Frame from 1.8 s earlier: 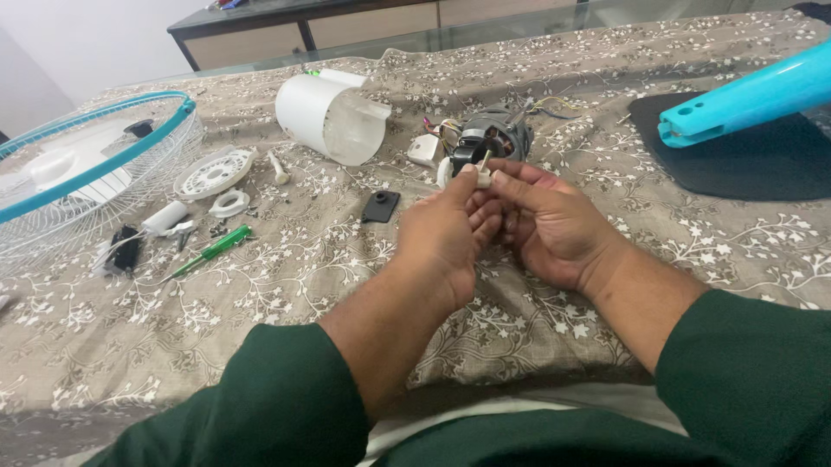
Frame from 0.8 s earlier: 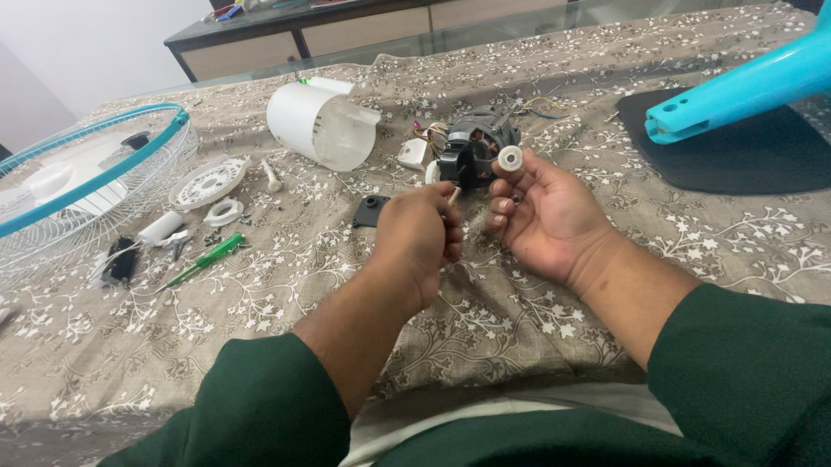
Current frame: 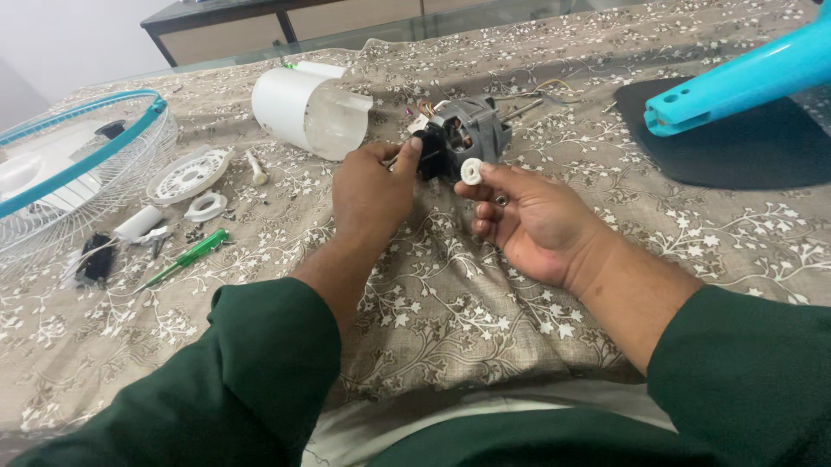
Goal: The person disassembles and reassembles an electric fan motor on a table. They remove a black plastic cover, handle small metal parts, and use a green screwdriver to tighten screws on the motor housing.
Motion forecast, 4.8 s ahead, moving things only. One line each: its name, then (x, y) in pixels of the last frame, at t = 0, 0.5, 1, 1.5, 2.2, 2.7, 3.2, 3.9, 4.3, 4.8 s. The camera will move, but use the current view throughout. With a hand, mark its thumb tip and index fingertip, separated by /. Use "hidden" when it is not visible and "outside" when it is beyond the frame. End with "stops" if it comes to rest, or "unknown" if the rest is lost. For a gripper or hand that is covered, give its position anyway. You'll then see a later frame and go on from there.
grey electric fan motor: (465, 134) (461, 133) (463, 127) (459, 133) (451, 132) (456, 132) (456, 131) (475, 125) (485, 126) (486, 127)
small white plastic gear: (473, 171) (451, 178) (435, 167) (434, 160) (427, 144) (427, 142) (425, 143) hidden hidden hidden
small metal pin: (390, 162) (388, 167) (403, 171) hidden hidden hidden hidden hidden (506, 186) (469, 155)
left hand: (415, 141)/(398, 152) (402, 151)/(397, 155) (420, 158)/(406, 156) (388, 144)/(392, 141) (395, 164)/(399, 129) (396, 167)/(399, 135) (396, 168)/(400, 145) (471, 177)/(461, 156) (508, 194)/(497, 157) (460, 157)/(460, 152)
right hand: (487, 169)/(472, 176) (468, 175)/(457, 182) (439, 166)/(436, 173) (441, 163)/(431, 164) (431, 147)/(422, 163) (427, 148)/(431, 165) (425, 146)/(433, 163) (499, 146)/(499, 151) (515, 137)/(512, 148) (513, 144)/(515, 151)

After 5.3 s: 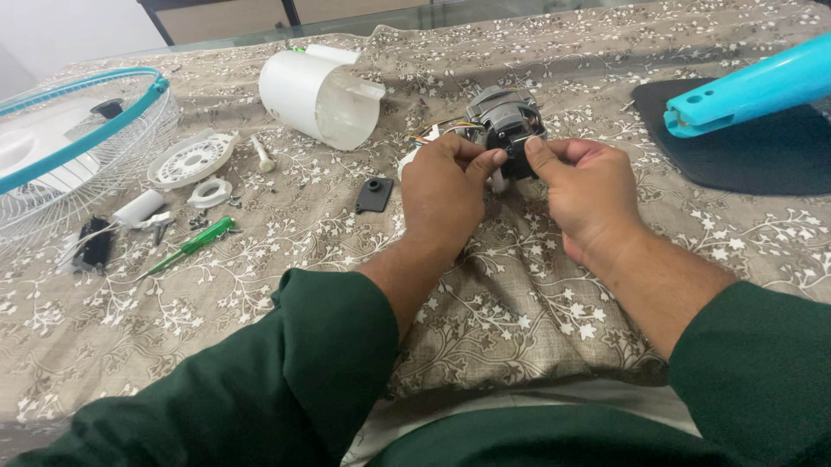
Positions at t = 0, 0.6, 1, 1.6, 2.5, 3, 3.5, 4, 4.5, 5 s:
small metal pin: (509, 147) (504, 150) (503, 149) (501, 152) (492, 152) (476, 152) (479, 154) (481, 155) hidden hidden
left hand: (501, 154)/(482, 163) (492, 158)/(494, 152) (492, 159)/(496, 148) (488, 153)/(483, 160) (506, 169)/(485, 159) (483, 168)/(467, 163) (481, 167)/(470, 155) (485, 169)/(474, 159) (461, 150)/(453, 136) (479, 155)/(454, 128)
right hand: (531, 142)/(528, 152) (537, 138)/(533, 152) (535, 139)/(530, 153) (529, 144)/(525, 152) (515, 168)/(522, 152) (511, 173)/(510, 155) (504, 178)/(510, 165) (507, 175)/(512, 165) (502, 181)/(494, 160) (496, 192)/(483, 149)

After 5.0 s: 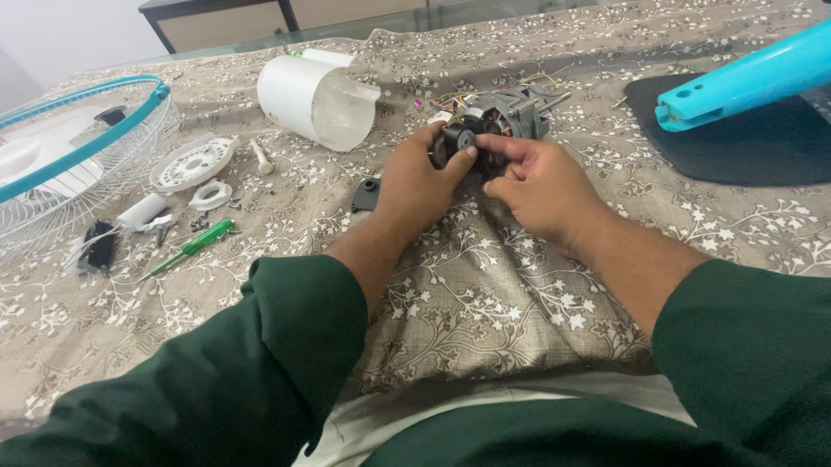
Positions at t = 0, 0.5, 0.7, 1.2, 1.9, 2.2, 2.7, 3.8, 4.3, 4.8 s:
grey electric fan motor: (500, 121) (498, 122) (504, 121) (499, 124) (500, 127) (496, 129) (497, 129) (498, 129) (488, 131) (482, 135)
small white plastic gear: (466, 140) (463, 140) (468, 143) (474, 145) (470, 150) (479, 154) (472, 150) (469, 147) (448, 146) (435, 144)
small metal pin: hidden hidden hidden hidden hidden (449, 150) (441, 133) (464, 193) hidden hidden
left hand: (471, 154)/(446, 128) (461, 148)/(438, 124) (466, 157)/(443, 131) (483, 157)/(447, 140) (443, 139)/(450, 143) (442, 135)/(449, 146) (422, 120)/(420, 143) (495, 176)/(493, 169) (446, 152)/(434, 134) (432, 146)/(431, 126)
right hand: (488, 189)/(475, 147) (487, 194)/(476, 164) (487, 192)/(481, 169) (490, 189)/(483, 158) (483, 197)/(481, 160) (486, 187)/(484, 160) (477, 195)/(477, 158) (483, 176)/(465, 159) (470, 196)/(455, 163) (484, 164)/(478, 179)

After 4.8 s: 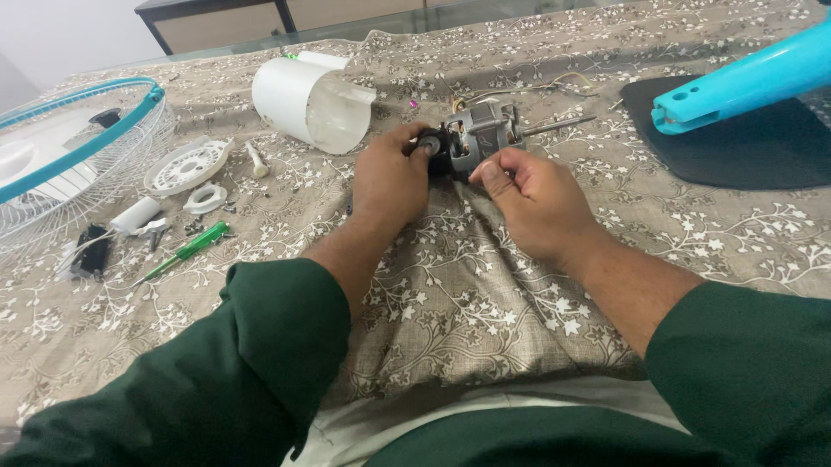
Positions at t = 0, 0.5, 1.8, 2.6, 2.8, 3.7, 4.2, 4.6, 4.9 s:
grey electric fan motor: (476, 136) (472, 141) (478, 161) (482, 157) (482, 157) (474, 136) (466, 135) stops
left hand: (427, 148)/(426, 128) (418, 151)/(418, 131) (409, 168)/(415, 145) (422, 165)/(417, 140) (422, 165)/(415, 142) (431, 164)/(418, 147) stops
right hand: (478, 166)/(472, 181) (475, 178)/(475, 196) (555, 140)/(562, 170) (578, 135)/(587, 142) (579, 136)/(591, 142) (451, 182)/(450, 170) (450, 169)/(448, 160) (453, 157)/(455, 156) (440, 166)/(446, 164)

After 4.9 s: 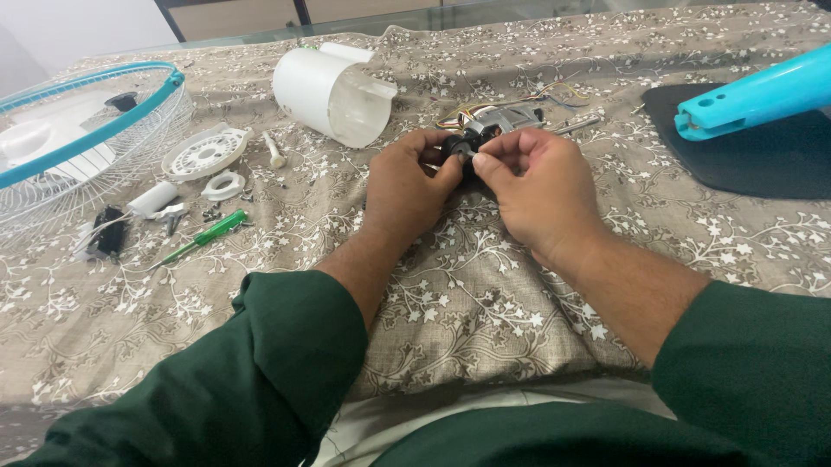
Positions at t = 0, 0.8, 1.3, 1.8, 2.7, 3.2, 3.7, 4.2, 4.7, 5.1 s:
small metal pin: (471, 154) hidden hidden (472, 156) (495, 162) (506, 188) (506, 191) (505, 195) hidden hidden
left hand: (461, 159)/(452, 138) (460, 160)/(453, 139) (459, 161)/(454, 139) (463, 160)/(453, 137) (461, 160)/(451, 137) (462, 157)/(450, 135) (468, 161)/(449, 129) (458, 144)/(445, 150) (406, 249)/(388, 201) (328, 254)/(333, 242)
right hand: (475, 161)/(480, 158) (485, 164)/(485, 159) (481, 166)/(477, 164) (482, 151)/(477, 155) (528, 148)/(502, 155) (506, 163)/(517, 182) (514, 167)/(520, 191) (503, 181)/(509, 183) (379, 162)/(343, 206) (332, 161)/(297, 214)

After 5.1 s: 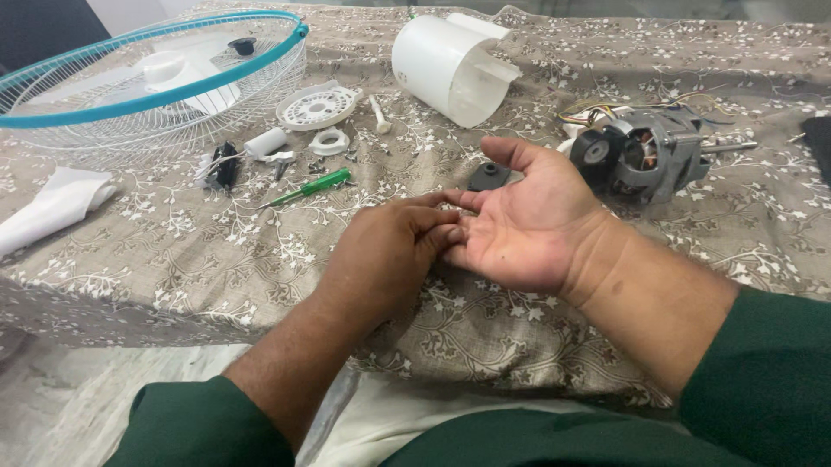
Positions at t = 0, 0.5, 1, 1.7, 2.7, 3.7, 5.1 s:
black plastic gearbox cover: (490, 176) hidden hidden (473, 188) (603, 239) (631, 229) (627, 207)
left hand: (458, 230)/(459, 219) (384, 182)/(391, 177) (343, 177)/(352, 169) (288, 173)/(250, 140) (586, 254)/(587, 256) (601, 160)/(589, 138) (567, 166)/(556, 144)
right hand: (484, 137)/(433, 184) (436, 124)/(410, 161) (438, 199)/(445, 167) (449, 207)/(470, 156) (588, 287)/(668, 148) (639, 243)/(643, 222) (641, 226)/(641, 201)

